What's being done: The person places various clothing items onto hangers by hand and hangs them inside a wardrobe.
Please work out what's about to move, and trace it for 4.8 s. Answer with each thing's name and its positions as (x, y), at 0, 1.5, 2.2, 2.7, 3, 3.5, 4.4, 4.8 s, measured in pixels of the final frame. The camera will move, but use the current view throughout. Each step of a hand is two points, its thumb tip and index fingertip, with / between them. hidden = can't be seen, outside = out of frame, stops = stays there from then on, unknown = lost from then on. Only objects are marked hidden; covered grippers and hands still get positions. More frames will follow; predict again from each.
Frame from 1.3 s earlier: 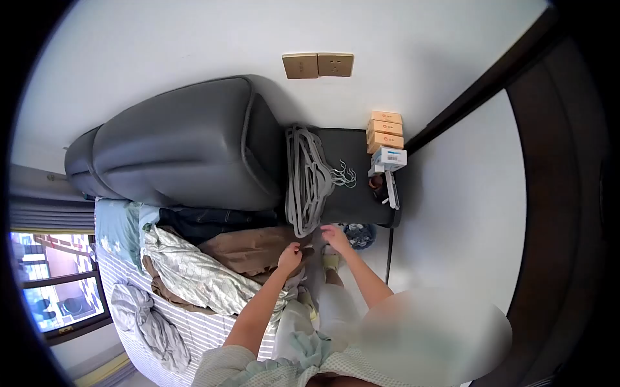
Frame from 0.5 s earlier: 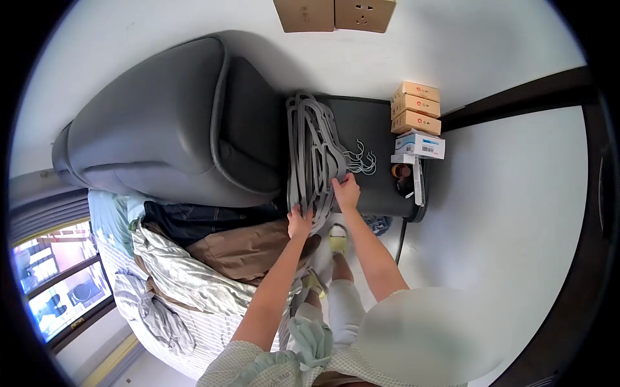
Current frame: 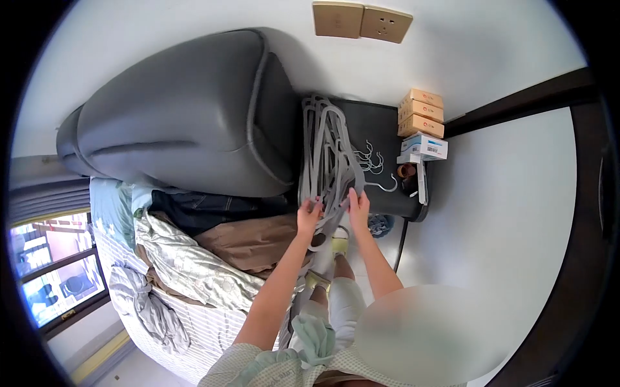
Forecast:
gray clothes hanger: (335, 180) (238, 309) (233, 342) outside outside outside outside outside
pale green patterned dress: (194, 264) (192, 272) (208, 360) outside outside outside outside outside
left hand: (319, 203)/(319, 202) (188, 293)/(188, 291) outside outside outside outside outside outside
right hand: (352, 189)/(348, 192) (231, 324)/(235, 327) (225, 374)/(217, 367) outside outside outside outside outside

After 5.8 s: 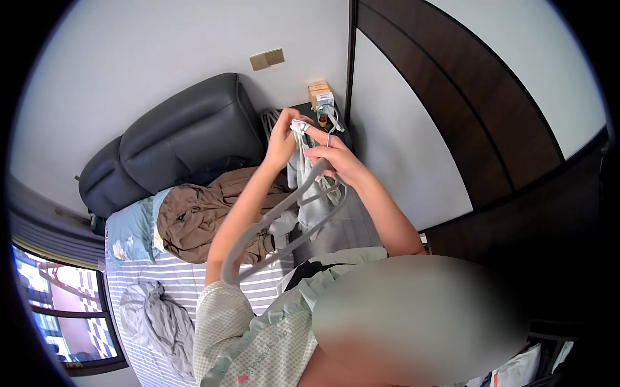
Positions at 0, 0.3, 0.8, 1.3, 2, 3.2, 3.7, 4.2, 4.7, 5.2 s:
gray clothes hanger: (304, 202) (292, 202) (289, 199) (314, 153) (335, 163) (350, 174) (338, 173) (346, 165) (326, 132) (334, 142)
pale green patterned dress: (313, 182) (320, 197) (323, 198) (313, 180) (323, 175) (333, 187) (310, 182) (328, 179) (326, 183) (332, 186)
left hand: (300, 122)/(298, 119) (312, 148)/(296, 142) (300, 144)/(298, 133) (269, 173)/(267, 168) (262, 139)/(260, 146) (307, 146)/(301, 147) (356, 166)/(351, 164) (320, 164)/(313, 157) (272, 152)/(269, 147) (284, 153)/(276, 150)
right hand: (307, 152)/(299, 128) (298, 152)/(289, 129) (301, 151)/(298, 123) (354, 116)/(356, 95) (381, 134)/(390, 121) (362, 156)/(387, 131) (353, 165)/(368, 139) (383, 142)/(397, 125) (408, 154)/(405, 139) (409, 149)/(407, 119)

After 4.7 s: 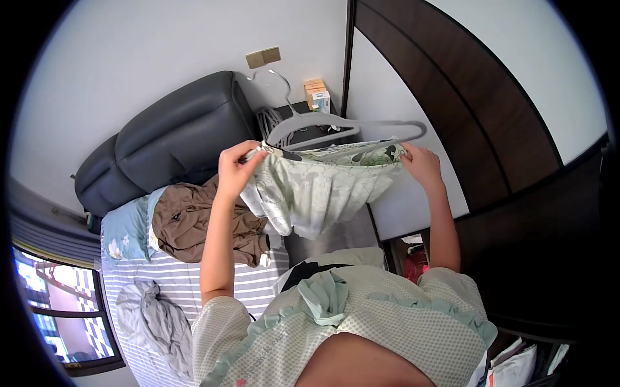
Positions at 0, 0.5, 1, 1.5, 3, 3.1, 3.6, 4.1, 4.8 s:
gray clothes hanger: (320, 134) (329, 145) (326, 139) (340, 153) (361, 163) (362, 162) (366, 167) (367, 169) (357, 167)
pale green patterned dress: (320, 186) (326, 190) (330, 183) (328, 189) (345, 196) (345, 197) (332, 199) (305, 199) (314, 198)
left hand: (265, 155)/(262, 150) (277, 157)/(269, 153) (272, 158)/(265, 154) (287, 164)/(283, 158) (289, 157)/(287, 156) (282, 155)/(281, 155) (232, 138)/(230, 136) (206, 129)/(208, 128) (214, 122)/(216, 120)
right hand: (404, 157)/(401, 141) (405, 152)/(404, 122) (359, 177)/(341, 147) (359, 149)/(363, 128) (385, 154)/(393, 143) (387, 152)/(395, 142) (388, 159)/(396, 151) (387, 159)/(394, 151) (383, 154)/(385, 156)

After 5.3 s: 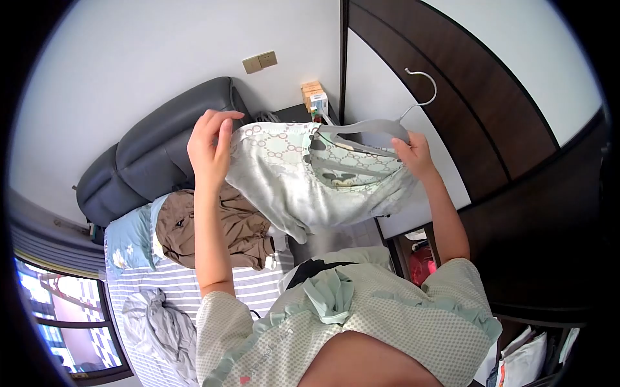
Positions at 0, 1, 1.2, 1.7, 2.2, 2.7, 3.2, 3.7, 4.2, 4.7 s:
gray clothes hanger: (366, 150) (303, 119) (318, 148) (320, 131) (339, 134) (343, 120) (378, 103) (463, 171) (529, 326) hidden
pale green patterned dress: (315, 184) (334, 171) (341, 183) (330, 182) (326, 187) (331, 178) (356, 180) (409, 226) (453, 315) (483, 357)
left hand: (226, 118)/(235, 117) (228, 156)/(226, 146) (244, 176)/(245, 167) (252, 175)/(253, 168) (267, 173)/(266, 162) (258, 146)/(257, 136) (274, 81)/(274, 75) (372, 89)/(383, 83) (508, 221)/(520, 219) (510, 386)/(524, 384)
right hand: (389, 141)/(391, 146) (441, 113)/(434, 105) (456, 101)/(443, 96) (440, 109)/(439, 103) (410, 109)/(406, 91) (405, 103)/(405, 98) (478, 149)/(464, 141) (533, 268)/(522, 254) outside/(519, 374) unknown

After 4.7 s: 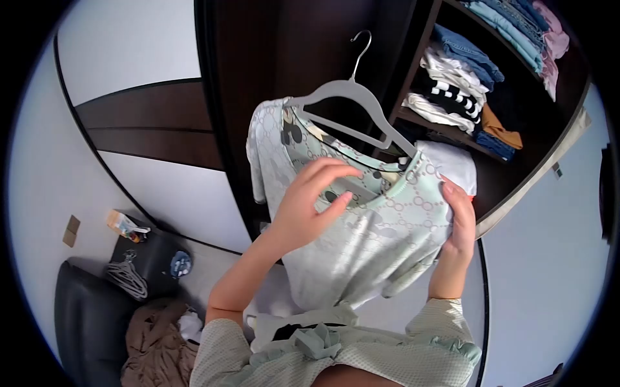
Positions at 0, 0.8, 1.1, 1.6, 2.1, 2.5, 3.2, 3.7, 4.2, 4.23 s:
gray clothes hanger: (344, 130) (347, 2) outside outside outside outside outside hidden hidden hidden
pale green patterned dress: (354, 218) (335, 109) (344, 83) (362, 61) (372, 42) (379, 50) (339, 140) stops
left hand: (346, 198)/(357, 177) (384, 100)/(381, 48) (369, 49)/(361, 11) outside outside outside (388, 53)/(378, 29) (327, 100)/(323, 79) (291, 140)/(293, 124) (289, 145)/(290, 128)
right hand: (445, 186)/(426, 173) (398, 34)/(384, 30) outside outside outside outside (375, 16)/outside (373, 76)/(382, 61) (352, 130)/(355, 115) (350, 132)/(353, 116)

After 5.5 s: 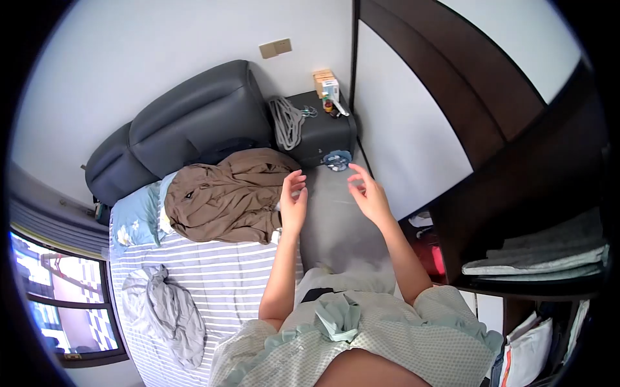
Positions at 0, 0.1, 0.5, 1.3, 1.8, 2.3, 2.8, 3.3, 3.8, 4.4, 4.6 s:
gray clothes hanger: hidden hidden hidden (289, 121) (289, 121) (289, 120) (296, 110) (298, 102) (294, 111) (250, 163) (239, 181)
left hand: (305, 191)/(300, 172) (291, 189)/(287, 173) (277, 175)/(275, 165) (292, 148)/(291, 146) (287, 146)/(285, 147) (287, 142)/(283, 144) (287, 129)/(289, 129) (287, 132)/(290, 132) (266, 117)/(249, 104) (229, 170)/(229, 167) (218, 189)/(217, 187)
right hand: (352, 186)/(352, 166) (336, 182)/(336, 163) (319, 149)/(318, 137) (304, 125)/(301, 122) (297, 141)/(299, 137) (293, 137)/(299, 135) (295, 127)/(295, 129) (320, 99)/(313, 102) (308, 96)/(303, 99) (239, 143)/(245, 147) (226, 161)/(234, 166)

